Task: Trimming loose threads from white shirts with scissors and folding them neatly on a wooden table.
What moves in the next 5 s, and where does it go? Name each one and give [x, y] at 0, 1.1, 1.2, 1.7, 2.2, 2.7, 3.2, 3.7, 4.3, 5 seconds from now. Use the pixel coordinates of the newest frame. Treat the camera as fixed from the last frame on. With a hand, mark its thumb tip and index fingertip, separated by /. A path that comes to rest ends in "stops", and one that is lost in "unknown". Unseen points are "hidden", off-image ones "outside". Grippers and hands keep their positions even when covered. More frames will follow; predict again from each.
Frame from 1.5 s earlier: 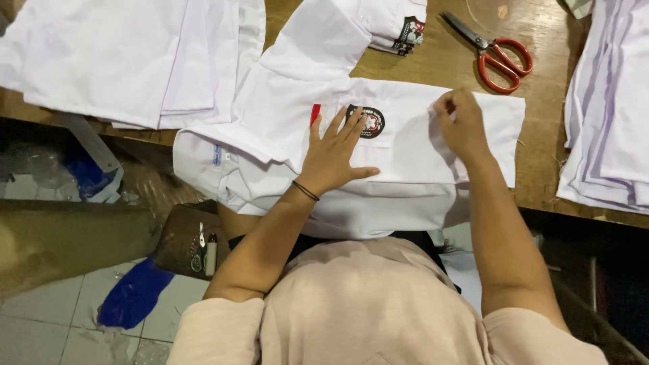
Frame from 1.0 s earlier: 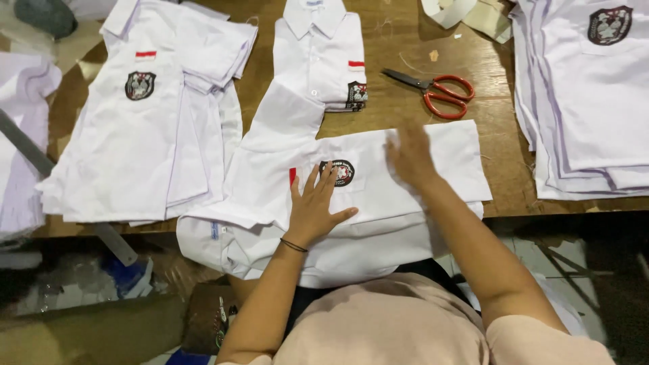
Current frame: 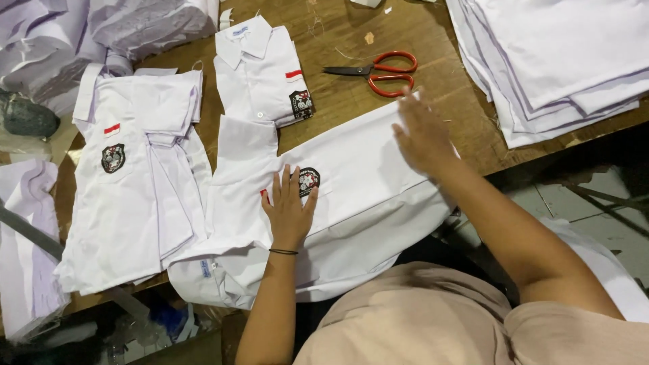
white shirt with badge: [319, 208] [308, 209] [308, 208] [301, 215] [296, 226] [292, 229] [297, 232] [303, 230] [304, 228] [297, 231]
left hand: [315, 187]/[297, 170] [309, 188]/[293, 170] [308, 188]/[291, 170] [281, 216]/[262, 191] [235, 260]/[211, 247] [207, 259]/[199, 256] [202, 260]/[192, 248] [273, 235]/[270, 207] [300, 236]/[277, 204] [229, 222]/[206, 200]
right hand: [396, 126]/[399, 102] [347, 165]/[355, 135] [348, 171]/[357, 143] [386, 150]/[403, 120] [375, 155]/[392, 127] [372, 158]/[389, 130] stops

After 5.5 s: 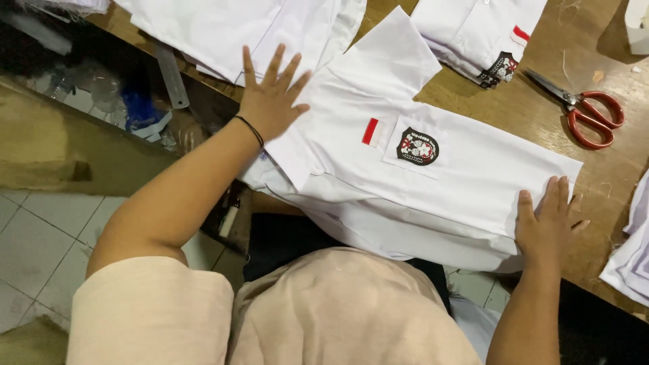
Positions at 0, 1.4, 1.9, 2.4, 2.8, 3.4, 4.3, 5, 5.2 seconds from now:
white shirt with badge: [399, 177] [403, 176] [401, 175] [403, 176] [401, 177] [398, 176] [410, 180] [436, 161] [448, 160]
left hand: [310, 107]/[310, 71] [379, 105]/[365, 48] [384, 106]/[367, 49] [381, 110]/[361, 44] [386, 113]/[358, 45] [388, 118]/[358, 42] [343, 60]/[337, 61] [369, 29]/outside [384, 75]/[399, 51]
right hand: [529, 192]/[556, 180] [380, 79]/[370, 59] [383, 53]/[392, 10] [372, 63]/[366, 40] [373, 55]/[368, 28] [368, 62]/[368, 40] [577, 169]/[579, 181] [607, 157]/[614, 160] [609, 196]/[619, 195]

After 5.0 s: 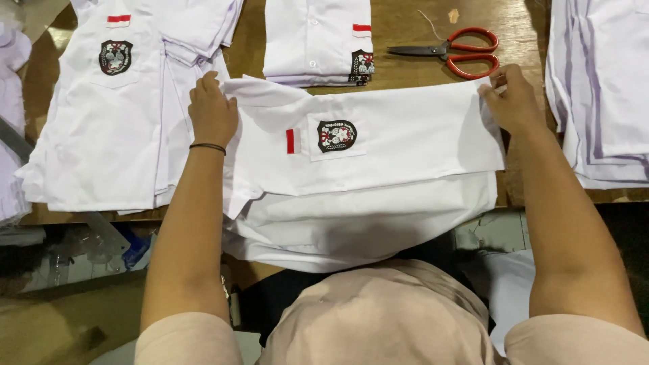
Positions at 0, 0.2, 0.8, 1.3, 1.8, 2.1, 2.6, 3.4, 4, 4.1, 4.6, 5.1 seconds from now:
white shirt with badge: [350, 170] [350, 170] [349, 176] [342, 180] [339, 181] [340, 181] [336, 185] stops
left hand: [231, 100]/[217, 76] [252, 136]/[251, 112] [222, 211]/[238, 188] [203, 196]/[228, 185] [192, 203]/[227, 185] [198, 197]/[222, 184] [225, 221]/[229, 208] [222, 101]/[218, 110] [311, 160]/[313, 138] [355, 198]/[360, 183] [455, 196]/[468, 188] [449, 200]/[466, 202]
right hand: [485, 85]/[493, 84] [506, 118]/[515, 112] [491, 173]/[501, 159] [486, 171]/[484, 168] [488, 172]/[481, 172] [504, 174]/[501, 172] [495, 188]/[489, 193] [479, 104]/[482, 96] [474, 108]/[480, 96] [473, 107]/[479, 95] [476, 107]/[482, 99] [480, 105]/[481, 97]

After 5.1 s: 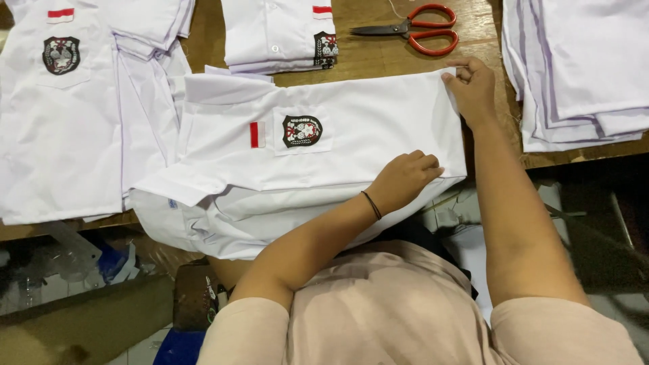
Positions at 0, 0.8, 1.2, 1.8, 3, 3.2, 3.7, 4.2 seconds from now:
left hand: [424, 171]/[440, 171] [335, 127]/[313, 93] [270, 129]/[270, 92] [239, 141]/[215, 119] [212, 190]/[203, 161] [208, 193]/[192, 162] [228, 161]/[212, 128] [232, 160]/[224, 131]
right hand: [445, 75]/[445, 67] [401, 108]/[418, 82] [390, 113]/[415, 84] [393, 124]/[411, 97] [372, 135]/[382, 105] [383, 131]/[393, 103] [387, 125]/[402, 88] [392, 125]/[400, 97]

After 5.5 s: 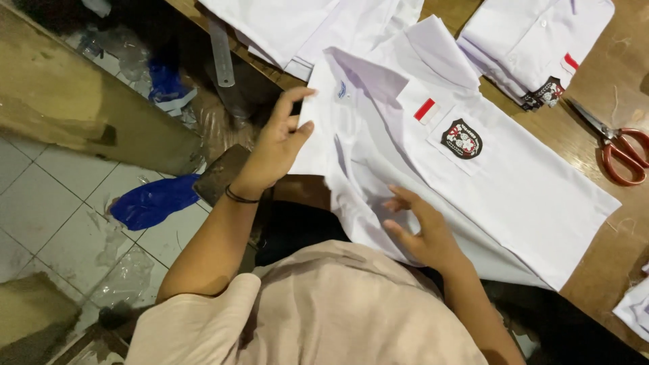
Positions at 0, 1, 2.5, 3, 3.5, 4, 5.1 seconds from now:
white shirt with badge: [431, 172] [449, 173] [442, 172] stops
stack of folded white shirts: [534, 49] [534, 49] [554, 26] [552, 31] [618, 45] outside outside
left hand: [307, 125]/[309, 94] [364, 91]/[339, 102] outside outside/[507, 5] [619, 15]/[595, 1] outside [599, 128]/[607, 121]
right hand: [385, 223]/[390, 188] [456, 230]/[462, 217] [595, 63]/[578, 70] [592, 48]/[573, 60] outside outside [602, 148]/[628, 130]

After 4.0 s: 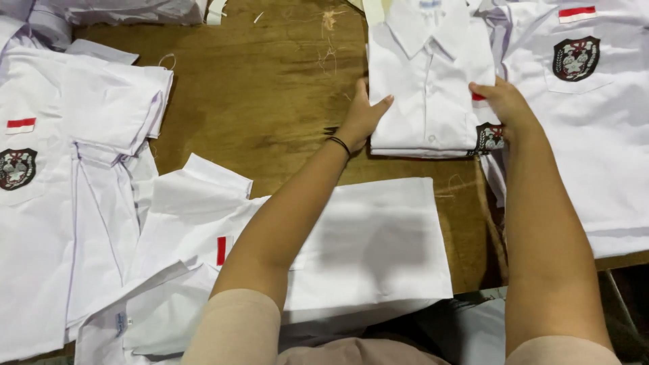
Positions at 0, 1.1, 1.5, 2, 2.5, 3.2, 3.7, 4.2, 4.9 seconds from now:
white shirt with badge: [279, 279] [279, 279] [279, 279] [279, 279] [278, 283] [282, 284] [286, 280] [282, 259] [283, 256]
red-handled scissors: [339, 133] [366, 134] [360, 130] [315, 114] stops
left hand: [390, 95]/[376, 81] [357, 138]/[357, 129] [346, 133]/[344, 123] [296, 122]/[293, 112] [154, 220]/[155, 207] [165, 243]/[148, 238] [156, 224]/[144, 219] [150, 196]/[139, 196] [178, 277]/[187, 268]
right hand: [469, 87]/[471, 84] [365, 160]/[366, 135] [376, 157]/[373, 134] [372, 170]/[368, 145] [424, 220]/[434, 202] [417, 208]/[425, 186] [425, 198]/[427, 192] [444, 170]/[448, 172] [403, 278]/[402, 253]

